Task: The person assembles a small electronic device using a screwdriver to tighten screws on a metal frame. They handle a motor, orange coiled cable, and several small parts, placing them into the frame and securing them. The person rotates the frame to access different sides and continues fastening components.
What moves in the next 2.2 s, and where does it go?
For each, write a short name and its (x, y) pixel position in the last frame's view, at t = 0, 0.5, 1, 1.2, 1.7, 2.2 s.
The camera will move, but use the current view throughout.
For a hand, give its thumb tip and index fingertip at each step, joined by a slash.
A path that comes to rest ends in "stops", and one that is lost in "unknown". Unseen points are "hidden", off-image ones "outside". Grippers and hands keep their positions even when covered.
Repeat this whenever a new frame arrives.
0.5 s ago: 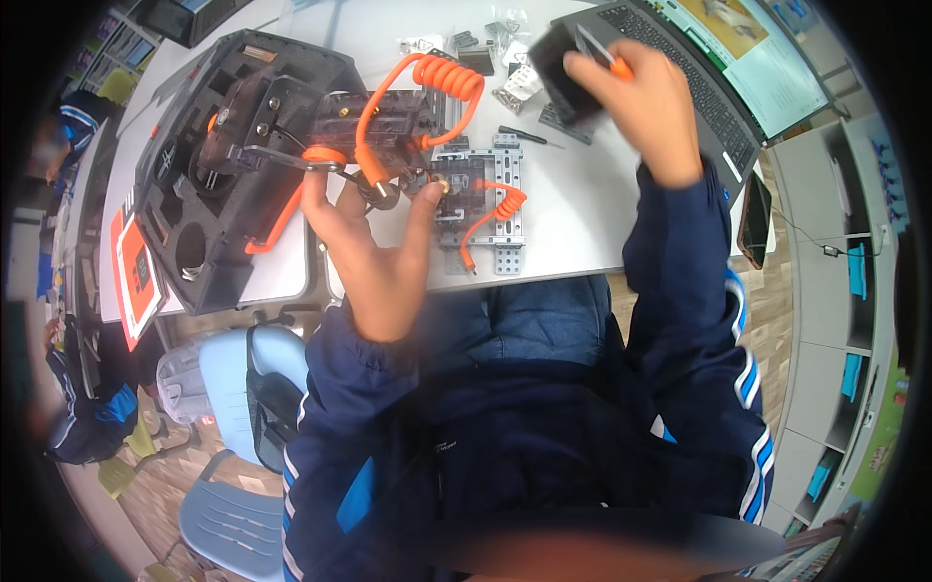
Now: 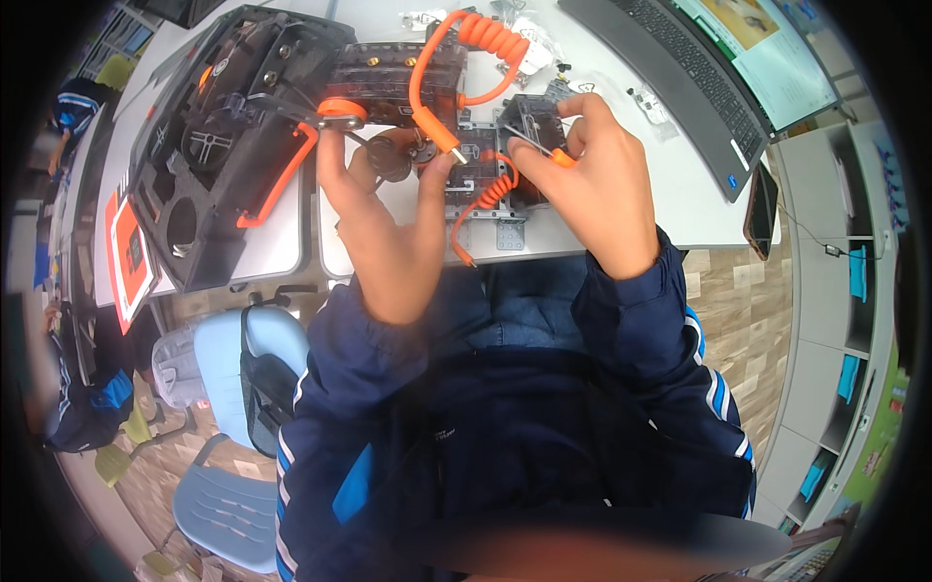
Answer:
black box-shaped module: (533, 128) (518, 117) stops
orange-handled screwdriver: (553, 154) (529, 139) (541, 139) (545, 133) stops
thin orange coiled cable: (492, 194) (492, 194) (492, 194) (475, 192) (493, 192) (528, 152)
translucent motor assembly with orange wheel and thick coiled cable: (393, 84) (372, 77) stops
left hand: (443, 161)/(337, 113) (422, 158)/(325, 120) (421, 261)/(433, 228) (448, 275)/(469, 248) (478, 234)/(451, 210) (479, 210)/(397, 188)
right hand: (520, 143)/(562, 114) (494, 131)/(528, 97) (482, 126)/(523, 102) (490, 123)/(518, 102) (503, 111)/(515, 100) (500, 115)/(514, 103)

